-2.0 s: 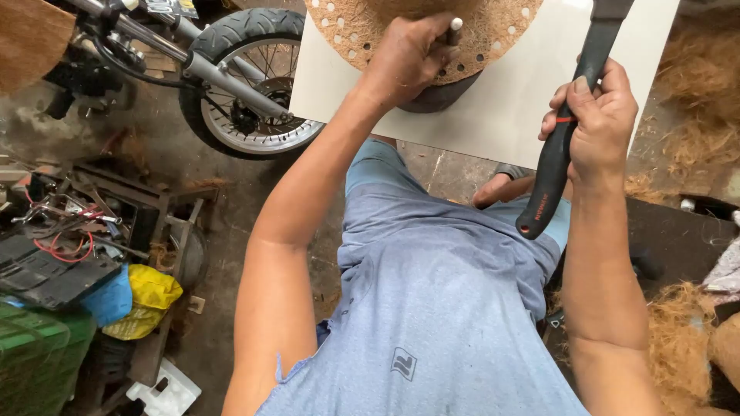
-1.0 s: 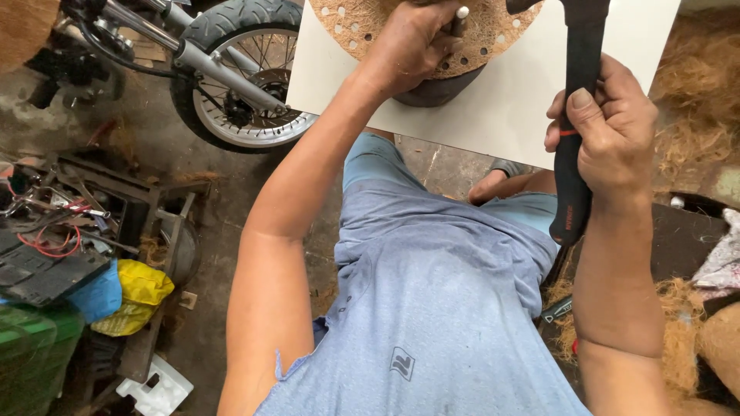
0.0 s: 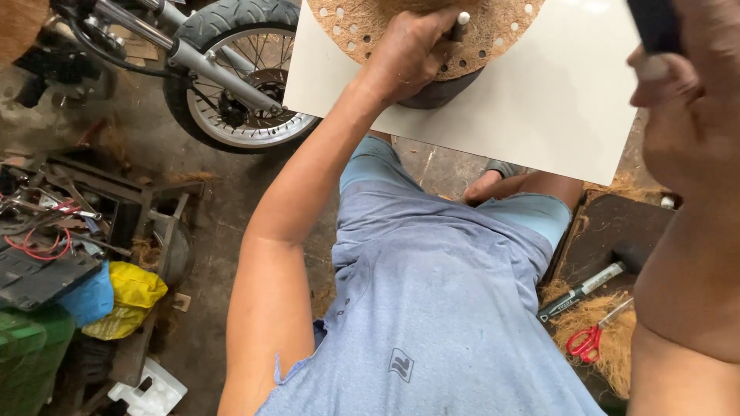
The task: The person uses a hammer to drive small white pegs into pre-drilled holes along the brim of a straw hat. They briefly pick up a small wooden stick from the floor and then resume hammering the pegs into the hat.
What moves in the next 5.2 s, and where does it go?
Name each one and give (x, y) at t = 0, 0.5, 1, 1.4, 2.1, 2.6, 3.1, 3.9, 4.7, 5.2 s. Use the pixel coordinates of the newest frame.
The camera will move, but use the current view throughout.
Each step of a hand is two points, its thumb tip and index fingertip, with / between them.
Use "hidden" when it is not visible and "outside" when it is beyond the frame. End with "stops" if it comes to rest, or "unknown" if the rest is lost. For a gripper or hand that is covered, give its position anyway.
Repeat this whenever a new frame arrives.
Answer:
claw hammer with black handle: (659, 29) (579, 33) (598, 31) (590, 34) (536, 53) (528, 61) (526, 59) (522, 64) (519, 69) (673, 3)
small metal hole punch with pale tip: (460, 25) (463, 27) (462, 25) (454, 56) (417, 19) (419, 26) (405, 20) (437, 29) (447, 25) (448, 30)
brown fibre hat with perforated brim: (424, 6) (424, 6) (424, 6) (424, 6) outside outside (437, 0) (433, 10) outside outside
left hand: (449, 48)/(450, 41) (447, 46)/(448, 41) (447, 46)/(452, 39) (462, 54)/(463, 50) (430, 36)/(423, 35) (415, 46)/(416, 43) (435, 42)/(424, 40) (445, 47)/(440, 42) (437, 48)/(425, 41) (442, 50)/(434, 43)
right hand: (657, 52)/outside (586, 60)/outside (601, 46)/outside (556, 36)/(574, 35) (504, 47)/(530, 44) (500, 47)/(528, 48) (499, 46)/(527, 46) (498, 46)/(524, 47) (521, 37)/(527, 45) (652, 11)/outside

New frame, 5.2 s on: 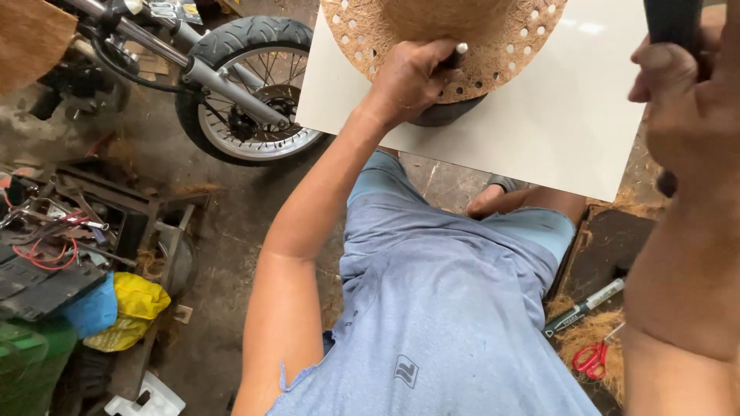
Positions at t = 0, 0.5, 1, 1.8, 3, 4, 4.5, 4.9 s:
claw hammer with black handle: (673, 35) (565, 65) (554, 66) (599, 89) (546, 76) (647, 78) (647, 74) (647, 70)
small metal hole punch with pale tip: (458, 54) (463, 56) (460, 53) (417, 49) (440, 56) (457, 53) (462, 57) (460, 59)
brown fibre hat with perforated brim: (442, 12) (442, 12) (442, 12) (442, 12) (454, 20) (444, 44) stops
left hand: (451, 72)/(445, 67) (461, 78)/(451, 66) (455, 76)/(441, 70) (444, 56)/(435, 53) (452, 70)/(445, 67) (456, 73)/(431, 71) (452, 76)/(450, 72) (448, 77)/(447, 73)
right hand: (653, 42)/(664, 27) (567, 89)/(547, 34) (560, 97)/(546, 31) (587, 71)/(609, 42) (527, 57)/(559, 48) (649, 62)/(620, 74) unknown

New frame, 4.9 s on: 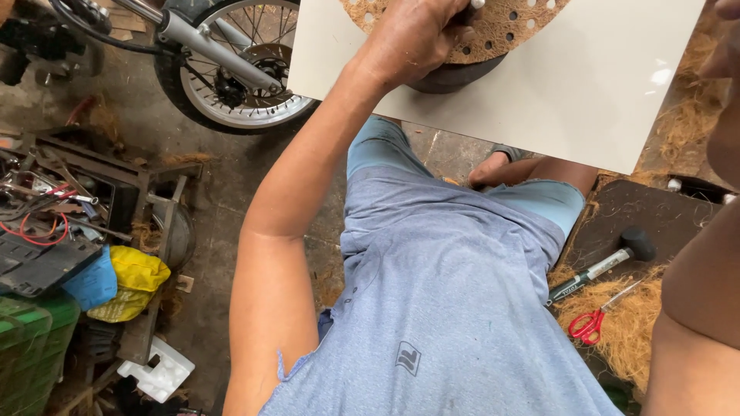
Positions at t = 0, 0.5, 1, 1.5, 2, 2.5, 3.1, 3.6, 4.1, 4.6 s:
claw hammer with black handle: (701, 20) (704, 14) (665, 34) (643, 87) (610, 95) (569, 105) (576, 102) (648, 68) (589, 38) (628, 76)
small metal hole punch with pale tip: (474, 8) (475, 4) (454, 18) (436, 2) (460, 7) (445, 11) (460, 10) (465, 9) (453, 6) (448, 5)
left hand: (459, 31)/(459, 26) (456, 28)/(454, 22) (463, 29)/(459, 30) (457, 8)/(449, 6) (473, 19)/(471, 16) (462, 26)/(461, 20) (468, 31)/(462, 27) (462, 28)/(459, 23) (460, 23)/(449, 27) (463, 25)/(456, 28)

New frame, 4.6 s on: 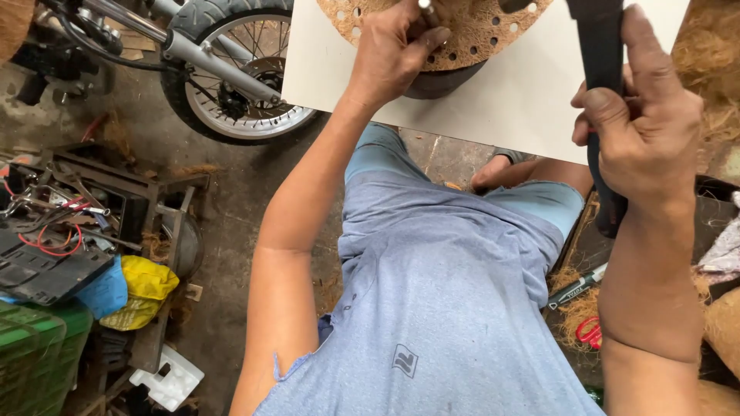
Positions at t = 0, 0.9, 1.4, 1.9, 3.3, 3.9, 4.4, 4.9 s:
claw hammer with black handle: (604, 75) (592, 62) (632, 99) (627, 119) (602, 124) (595, 125) (593, 127) (603, 122)
small metal hole punch with pale tip: (429, 14) (413, 8) (437, 9) (458, 5) (461, 9) stops
left hand: (445, 32)/(438, 35) (439, 25)/(431, 29) (458, 23)/(454, 20) (467, 25)/(460, 27) stops
right hand: (593, 85)/(633, 11) (579, 74)/outside (626, 91)/(691, 27) (623, 114)/(677, 61) (599, 122)/(642, 69) (593, 122)/(634, 70) (591, 126)/(631, 75) (600, 119)/(646, 66)

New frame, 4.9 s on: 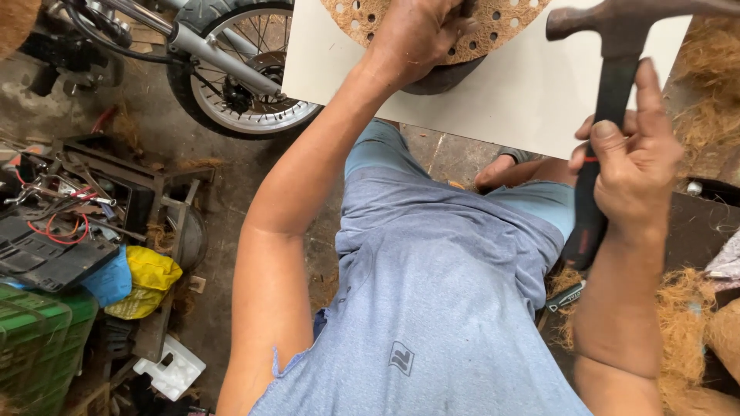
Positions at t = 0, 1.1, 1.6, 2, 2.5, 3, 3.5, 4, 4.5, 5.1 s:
claw hammer with black handle: (606, 121) (617, 17) (568, 16) (568, 26) (641, 94) (640, 118) (620, 119) (619, 108) (739, 33) (605, 26)
small metal hole punch with pale tip: (466, 8) (473, 9) (468, 8) (461, 12) (429, 0) (474, 4) (478, 4) (483, 8) (489, 8) (490, 8)
left hand: (470, 23)/(457, 24) (462, 28)/(455, 26) (465, 29)/(462, 19) (469, 29)/(451, 29) (458, 16)/(451, 16) (486, 21)/(476, 21) (488, 21)/(476, 22) stops
right hand: (602, 118)/(651, 64) (628, 46)/outside (589, 54)/outside (586, 64)/outside (634, 87)/(691, 15) (634, 113)/(682, 52) (612, 117)/(654, 59) (611, 107)/(650, 44) (694, 48)/(677, 26) (620, 51)/outside

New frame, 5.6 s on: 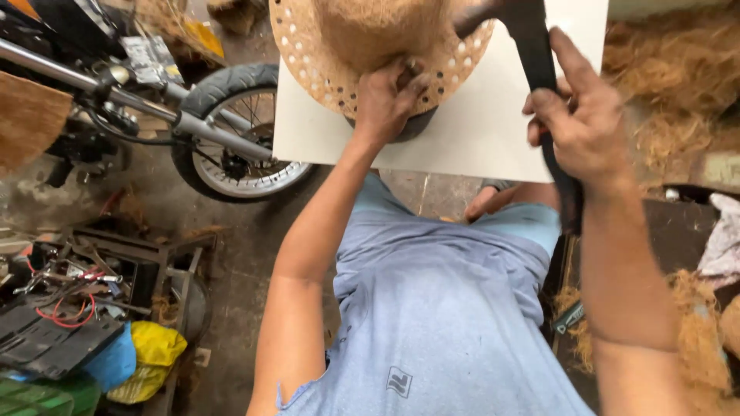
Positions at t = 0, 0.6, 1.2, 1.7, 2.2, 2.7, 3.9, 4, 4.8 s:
claw hammer with black handle: (546, 98) (537, 129) (534, 124) (534, 124) (534, 124) (534, 124) hidden hidden hidden
small metal hole punch with pale tip: (408, 72) (461, 168) (478, 162) (529, 149) (516, 174) (528, 225) (601, 154) (576, 176) hidden
left hand: (426, 75)/(416, 79) (472, 168)/(476, 157) (481, 175)/(481, 151) (501, 170)/(497, 142) (497, 166)/(509, 156) (521, 217)/(530, 219) (602, 150)/(614, 169) (571, 169)/(581, 185) (406, 176)/(397, 165)
right hand: (538, 94)/(554, 35) (522, 122)/(549, 87) (482, 158)/(483, 136) (555, 142)/(547, 140) (516, 180)/(529, 176) (546, 222)/(555, 205) (570, 151)/(567, 146) (566, 151)/(566, 142) (551, 156)/(555, 152)

